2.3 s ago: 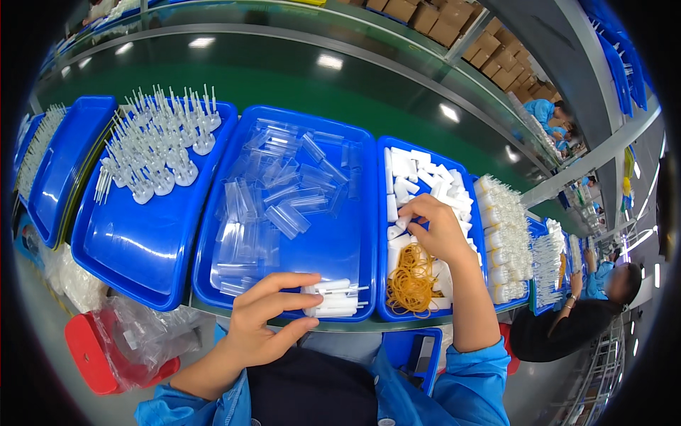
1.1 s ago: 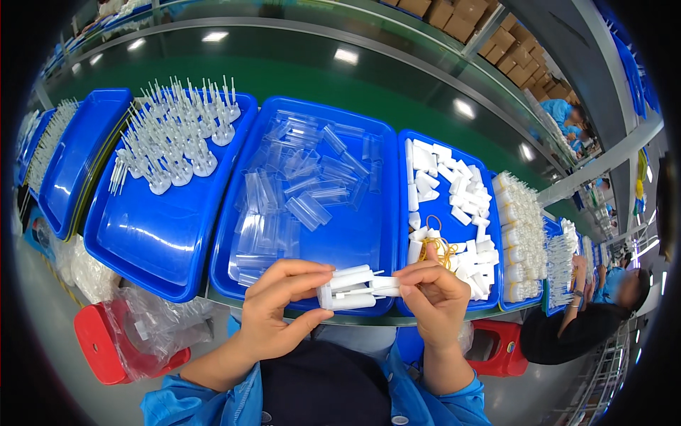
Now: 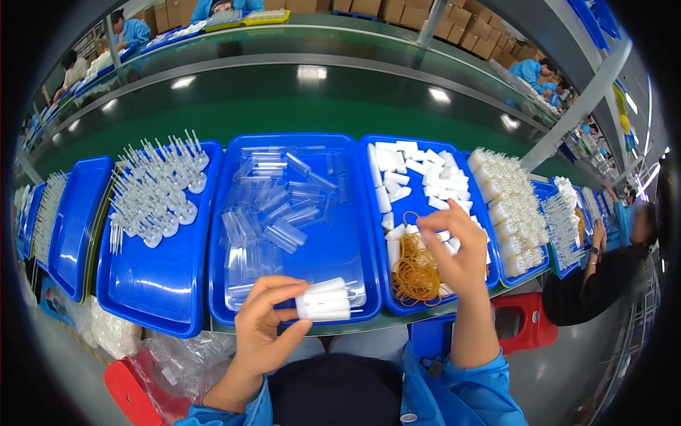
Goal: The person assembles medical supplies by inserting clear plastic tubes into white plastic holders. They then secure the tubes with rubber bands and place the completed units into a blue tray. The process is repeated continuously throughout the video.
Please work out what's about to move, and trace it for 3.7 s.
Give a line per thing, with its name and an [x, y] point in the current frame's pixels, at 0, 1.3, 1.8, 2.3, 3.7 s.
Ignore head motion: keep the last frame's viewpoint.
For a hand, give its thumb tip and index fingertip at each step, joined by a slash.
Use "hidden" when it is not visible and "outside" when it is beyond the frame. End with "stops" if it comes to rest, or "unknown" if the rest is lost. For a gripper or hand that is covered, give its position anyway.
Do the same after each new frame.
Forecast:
white plastic holder with pins: [323, 301] [309, 294] [318, 298] [319, 299] [335, 285]
clear plastic tube: hidden [341, 213] [377, 286] [368, 298] hidden
left hand: [309, 321]/[307, 287] [307, 316]/[297, 283] [318, 318]/[310, 291] [321, 318]/[314, 291] [335, 307]/[321, 276]
right hand: [424, 237]/[420, 225] [351, 216]/[342, 203] [382, 291]/[379, 272] [370, 305]/[373, 286] [319, 308]/[356, 256]

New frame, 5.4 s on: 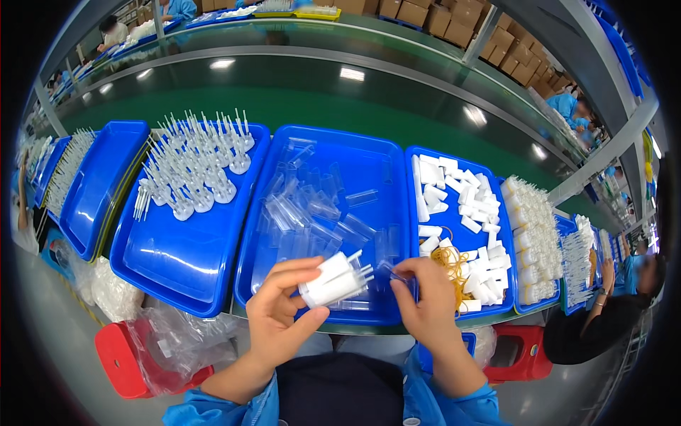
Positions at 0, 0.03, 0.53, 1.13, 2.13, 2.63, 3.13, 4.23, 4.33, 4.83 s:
white plastic holder with pins: [331, 281] [333, 284] [354, 300] [358, 303] [358, 287] [326, 284] [339, 297] [347, 303] [349, 302] [345, 297]
clear plastic tube: [392, 271] [398, 271] [415, 291] [402, 299] hidden hidden hidden hidden hidden hidden
clear plastic tube: hidden hidden hidden hidden hidden [380, 269] [411, 276] [393, 299] [394, 299] [379, 295]
left hand: [328, 310]/[319, 271] [329, 312]/[321, 274] [349, 327]/[346, 290] [352, 328]/[358, 301] [352, 309]/[344, 282] [322, 307]/[311, 270] [334, 319]/[332, 284] [342, 323]/[346, 292] [342, 326]/[349, 299] [340, 319]/[351, 294]
right hand: [394, 287]/[399, 274] [397, 290]/[404, 276] [418, 297]/[426, 275] [404, 308]/[417, 288] [343, 313]/[381, 264] [383, 280]/[388, 263] [417, 286]/[417, 260] [402, 301]/[409, 286] [402, 301]/[411, 286] [396, 295]/[400, 282]

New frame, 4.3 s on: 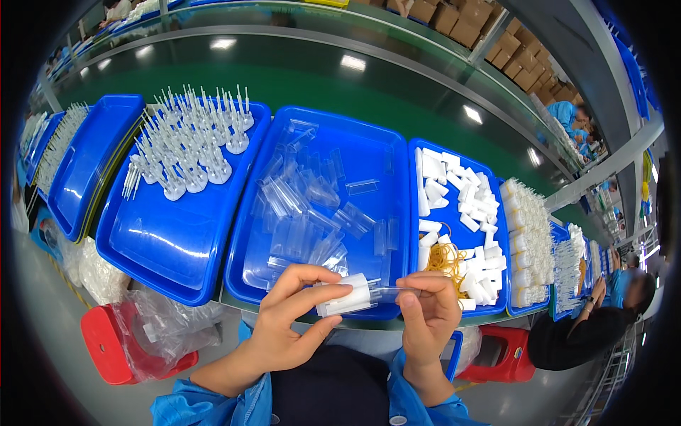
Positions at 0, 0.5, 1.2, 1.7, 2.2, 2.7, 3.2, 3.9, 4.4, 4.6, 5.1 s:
white plastic holder with pins: [345, 295] [340, 289] [344, 290] [344, 295] [355, 284] [337, 265] [322, 271] [331, 287] [335, 290] stops
clear plastic tube: [392, 293] [376, 289] [387, 293] [383, 296] [390, 268] hidden hidden hidden hidden hidden hidden
clear plastic tube: hidden hidden hidden hidden hidden hidden [366, 251] [397, 266] [392, 280] [390, 287] [382, 289]
left hand: [336, 319]/[345, 291] [334, 312]/[347, 287] [337, 312]/[346, 281] [338, 320]/[349, 295] [345, 304]/[346, 267] [326, 286]/[323, 254] [318, 296]/[313, 259] [324, 312]/[326, 274] [328, 316]/[335, 280] [327, 314]/[333, 279] [330, 315]/[339, 281]
right hand: [400, 296]/[409, 281] [393, 289]/[398, 276] [401, 292]/[406, 278] [397, 299]/[406, 285] [357, 299]/[406, 255] [371, 279]/[399, 235] [380, 259]/[384, 245] [407, 288]/[417, 264] [406, 289]/[410, 271] [401, 292]/[402, 278] [394, 297]/[396, 282]

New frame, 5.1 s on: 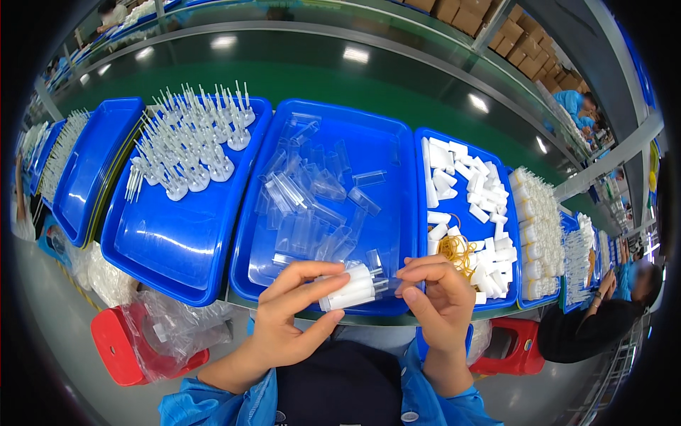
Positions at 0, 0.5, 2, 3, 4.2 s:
white plastic holder with pins: [347, 289] [349, 290] [315, 264] [344, 290] [353, 286]
clear plastic tube: hidden hidden [408, 254] [393, 286] [385, 271]
left hand: [338, 312]/[346, 278] [340, 316]/[353, 290] [305, 287]/[304, 254] [337, 315]/[340, 279] [348, 308]/[345, 274]
right hand: [403, 293]/[405, 277] [398, 292]/[405, 269] [399, 268]/[404, 248] [406, 283]/[409, 270] [381, 279]/[406, 248]

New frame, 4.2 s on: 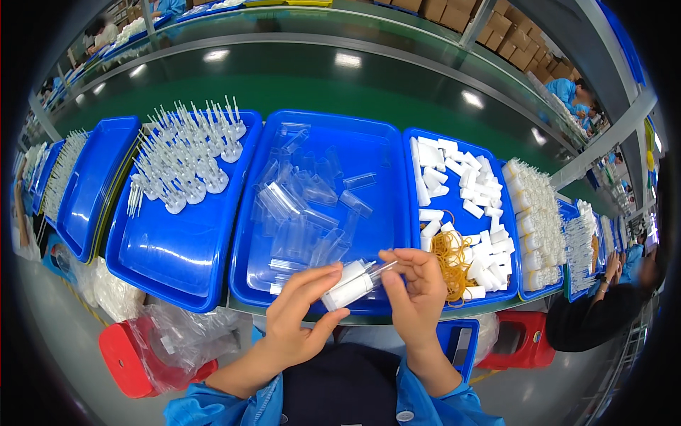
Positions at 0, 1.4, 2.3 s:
white plastic holder with pins: [347, 286] [342, 271] [323, 286]
left hand: [344, 309]/[339, 275] [340, 293]/[324, 253] [301, 284]/[309, 256]
right hand: [375, 278]/[398, 247] [458, 240]/[458, 238] [439, 262]/[427, 256]

